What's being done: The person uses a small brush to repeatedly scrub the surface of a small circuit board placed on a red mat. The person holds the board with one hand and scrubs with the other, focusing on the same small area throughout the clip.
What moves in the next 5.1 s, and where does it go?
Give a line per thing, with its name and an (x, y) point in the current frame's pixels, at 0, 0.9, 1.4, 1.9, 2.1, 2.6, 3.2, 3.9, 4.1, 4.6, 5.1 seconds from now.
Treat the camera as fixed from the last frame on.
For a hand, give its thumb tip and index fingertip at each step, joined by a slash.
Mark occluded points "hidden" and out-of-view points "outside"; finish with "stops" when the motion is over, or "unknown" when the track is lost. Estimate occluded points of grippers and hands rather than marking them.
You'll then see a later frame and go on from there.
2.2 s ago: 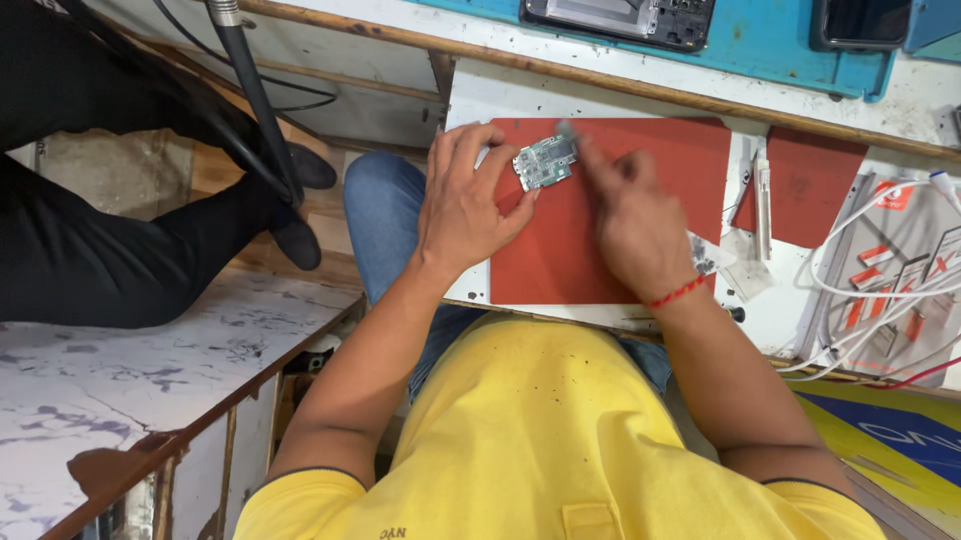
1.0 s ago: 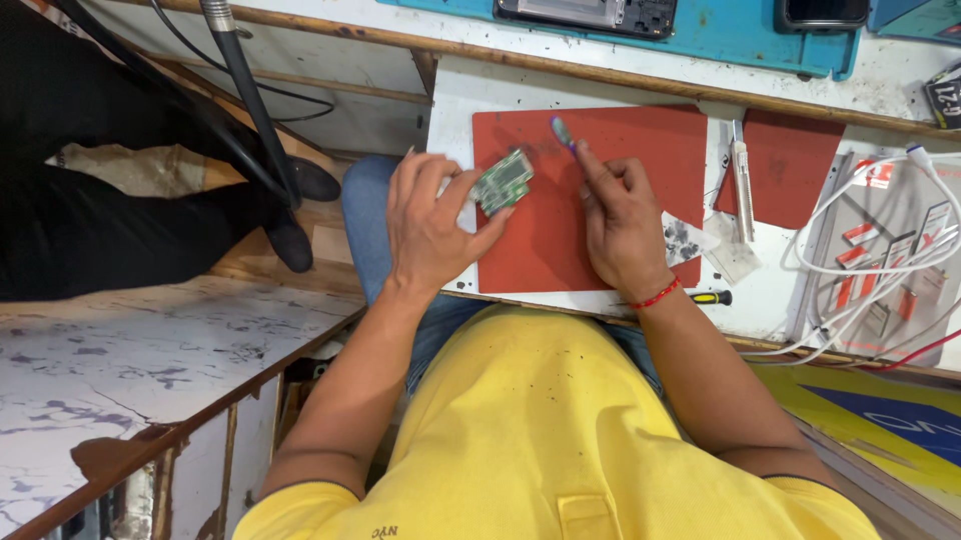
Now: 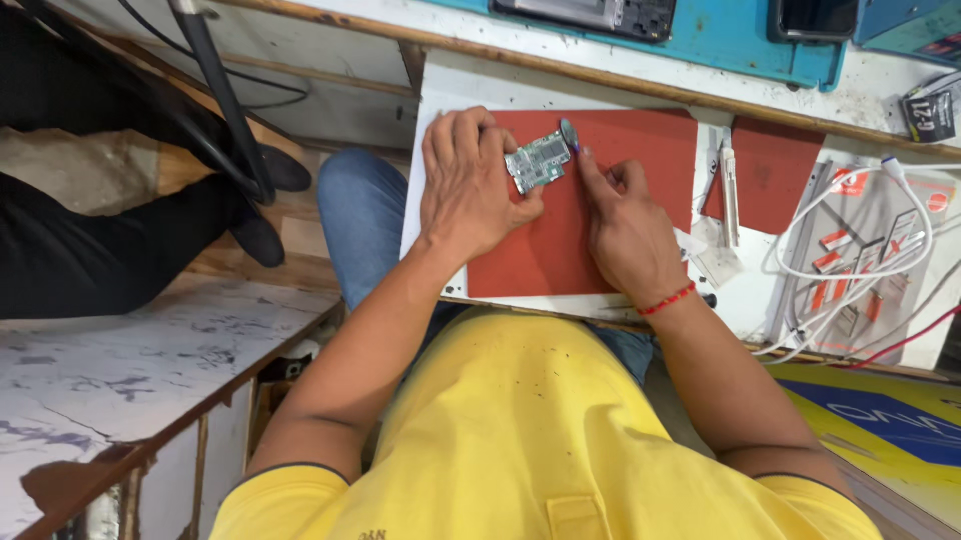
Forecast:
purple toothbrush: (580, 153) (562, 133) (576, 133) (568, 147) (560, 158) (542, 164) (556, 160) (571, 144) (557, 163) (550, 133) (568, 163)
left hand: (530, 191)/(503, 144) (536, 193)/(508, 142) (529, 185)/(509, 138) (527, 194)/(509, 137) (521, 188)/(507, 135) (519, 189)/(502, 124) (522, 184)/(506, 136) stops
right hand: (601, 192)/(582, 142) (588, 184)/(566, 143) (602, 183)/(579, 138) (600, 205)/(567, 148) (592, 201)/(561, 156) (570, 206)/(533, 157) (593, 207)/(557, 162) (592, 198)/(565, 152) (588, 203)/(555, 154) (589, 186)/(559, 137) (591, 197)/(560, 143)

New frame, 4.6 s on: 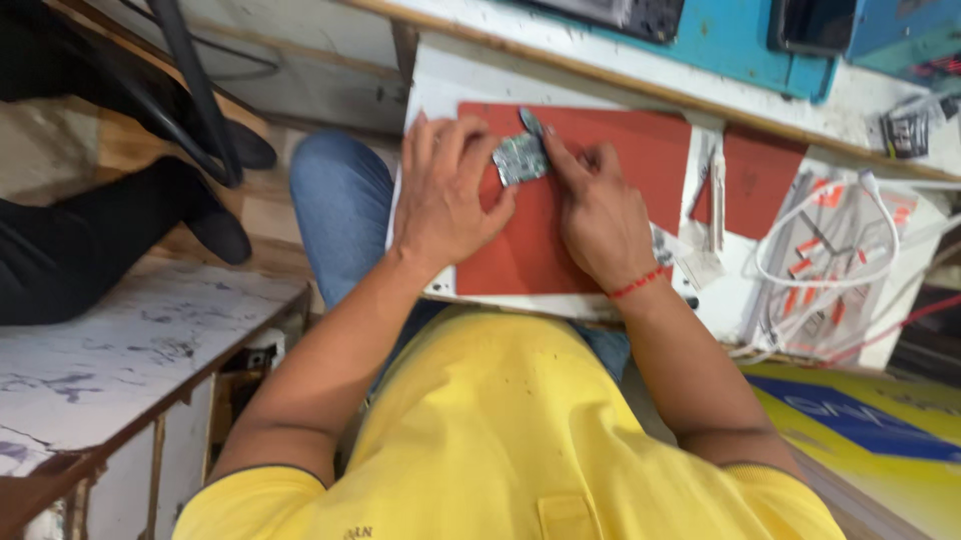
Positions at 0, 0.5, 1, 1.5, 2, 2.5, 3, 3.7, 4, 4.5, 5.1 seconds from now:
purple toothbrush: (544, 141) (561, 173) (536, 185) (533, 184) (526, 186) (536, 173) (529, 162) (531, 144) (552, 155) (554, 177) (550, 159)
right hand: (580, 196)/(552, 145) (583, 207)/(553, 152) (574, 228)/(542, 182) (568, 221)/(530, 173) (562, 221)/(524, 177) (572, 211)/(531, 165) (562, 204)/(529, 157) (559, 194)/(531, 152) (583, 207)/(556, 158) (582, 221)/(553, 169) (579, 206)/(550, 155)

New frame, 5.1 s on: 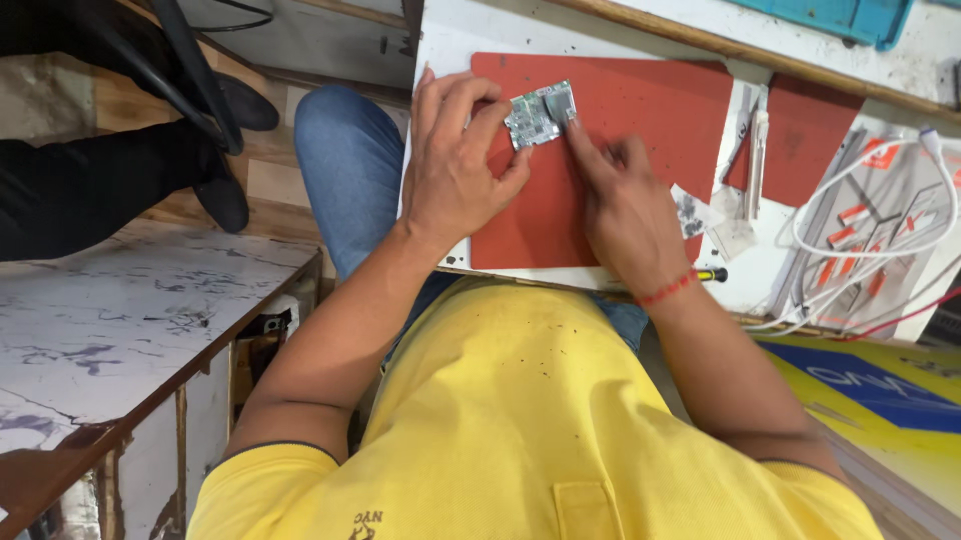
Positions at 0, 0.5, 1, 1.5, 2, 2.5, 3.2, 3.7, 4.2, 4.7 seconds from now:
purple toothbrush: (571, 127) (557, 116) (561, 137) (553, 140) (539, 140) (533, 153) (540, 133) (531, 120) (564, 107) (567, 131)
left hand: (525, 154)/(511, 113) (521, 159)/(506, 115) (517, 157)/(503, 114) (516, 157)/(500, 117) (516, 157)/(509, 100) (518, 162)/(505, 108) (521, 157)/(501, 85) (522, 166)/(502, 93) (520, 161)/(500, 102) (519, 166)/(501, 116)
right hand: (601, 181)/(570, 123) (587, 169)/(561, 112) (603, 182)/(567, 129) (596, 181)/(558, 131) (588, 186)/(540, 131) (581, 187)/(533, 136) (586, 180)/(541, 132) (575, 185)/(536, 133) (595, 170)/(565, 116) (598, 182)/(568, 130)

